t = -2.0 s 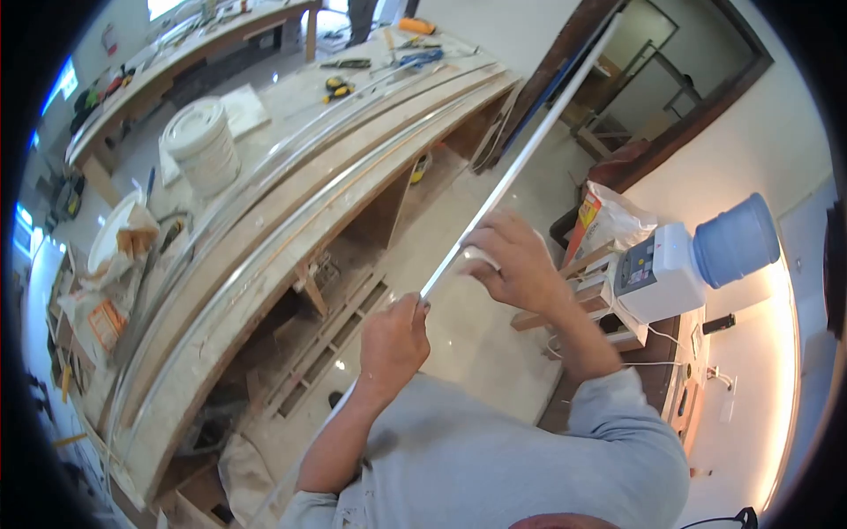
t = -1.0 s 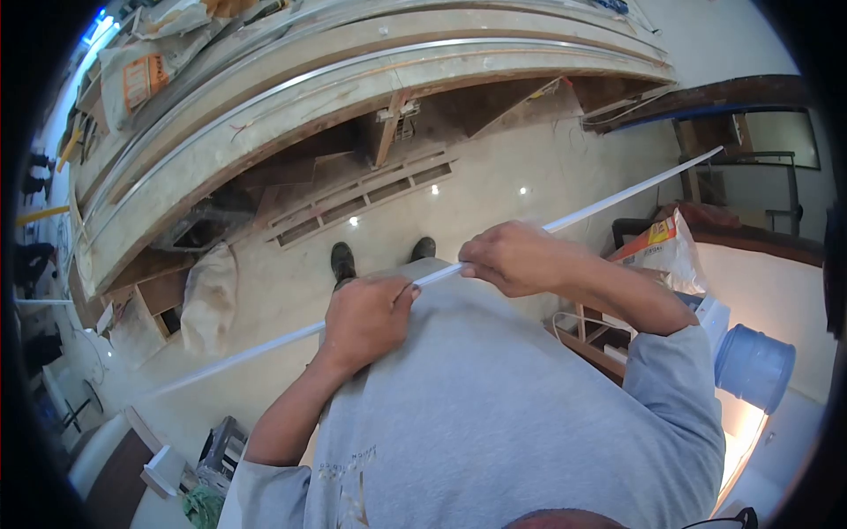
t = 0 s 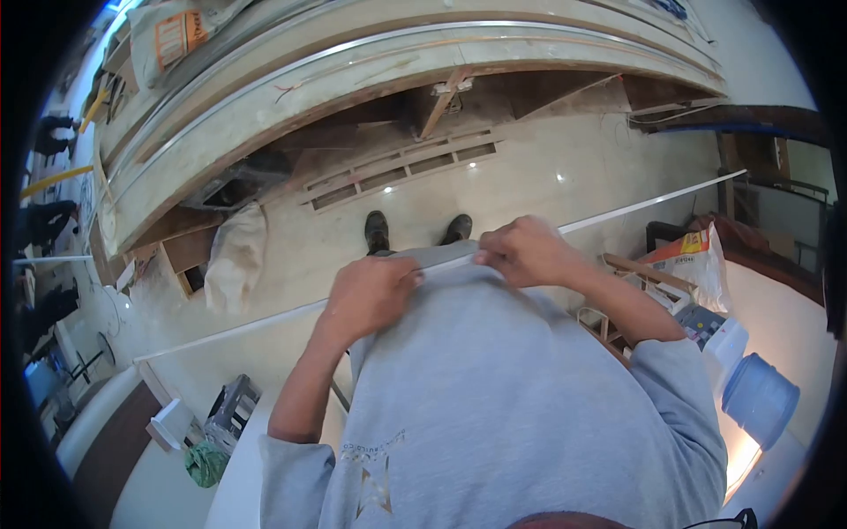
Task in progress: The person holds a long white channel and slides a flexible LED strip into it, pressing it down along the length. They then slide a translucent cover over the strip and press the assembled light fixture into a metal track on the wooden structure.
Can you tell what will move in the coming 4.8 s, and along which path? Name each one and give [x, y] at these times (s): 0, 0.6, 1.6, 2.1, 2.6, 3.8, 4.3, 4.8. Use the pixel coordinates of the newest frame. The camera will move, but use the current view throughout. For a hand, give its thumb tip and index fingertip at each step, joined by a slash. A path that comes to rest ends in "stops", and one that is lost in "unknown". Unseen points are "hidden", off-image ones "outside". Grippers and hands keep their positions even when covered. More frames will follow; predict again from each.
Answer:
long white LED channel with translucent cover: [447, 264] [441, 261] [377, 269] [222, 218] [179, 214] [172, 227] [176, 212] [155, 173]
left hand: [414, 275]/[410, 275] [425, 265]/[423, 264] [324, 295]/[327, 290] [87, 288]/[69, 274] [133, 206]/[142, 183] unknown
right hand: [479, 256]/[495, 254] [458, 252]/[469, 250] [396, 268]/[401, 262] [230, 228]/[242, 224] [207, 214]/[196, 201] [222, 197]/[227, 199] [223, 184]/[233, 189] [182, 152]/[192, 152]

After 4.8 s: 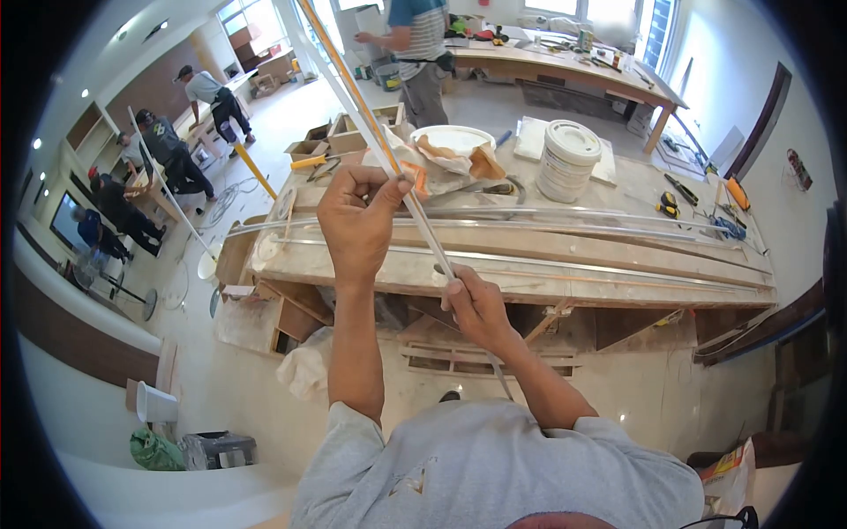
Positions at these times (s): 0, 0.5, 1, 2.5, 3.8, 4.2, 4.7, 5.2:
long white LED channel with translucent cover: [451, 279] [450, 271] [445, 274] [435, 254] [425, 199] [422, 180] [412, 162] [395, 138]
left hand: [405, 172]/[387, 176] [418, 181]/[407, 166] [427, 213]/[421, 203] [410, 178]/[407, 173] [414, 137]/[417, 141] [401, 119]/[406, 124] [389, 111]/[392, 113] [381, 108]/[379, 116]
right hand: [451, 277]/[443, 278] [451, 273]/[446, 282] [448, 276]/[445, 287] [423, 224]/[422, 245] [419, 165]/[414, 167] [409, 156]/[414, 185] [410, 162]/[416, 189] [388, 130]/[393, 163]

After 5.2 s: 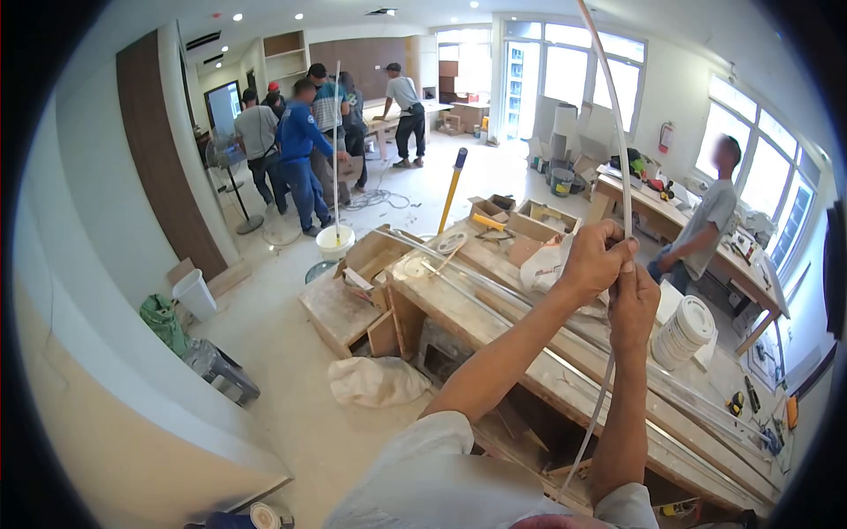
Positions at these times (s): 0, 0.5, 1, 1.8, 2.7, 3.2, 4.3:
long white LED channel with translucent cover: [627, 264] [628, 249] [625, 245] [625, 214] [627, 232] [629, 229] [627, 219]
left hand: [632, 241]/[624, 243] [632, 210]/[628, 213] [629, 200]/[623, 200] [624, 125]/[618, 127] [621, 91]/[613, 85] [626, 110]/[628, 110] [612, 64]/[615, 74]
right hand: [628, 257]/[614, 279] [631, 237]/[612, 258] [623, 233]/[611, 251] [628, 186]/[616, 201] [629, 186]/[617, 202] [627, 147]/[617, 164] [619, 112]/[607, 137]

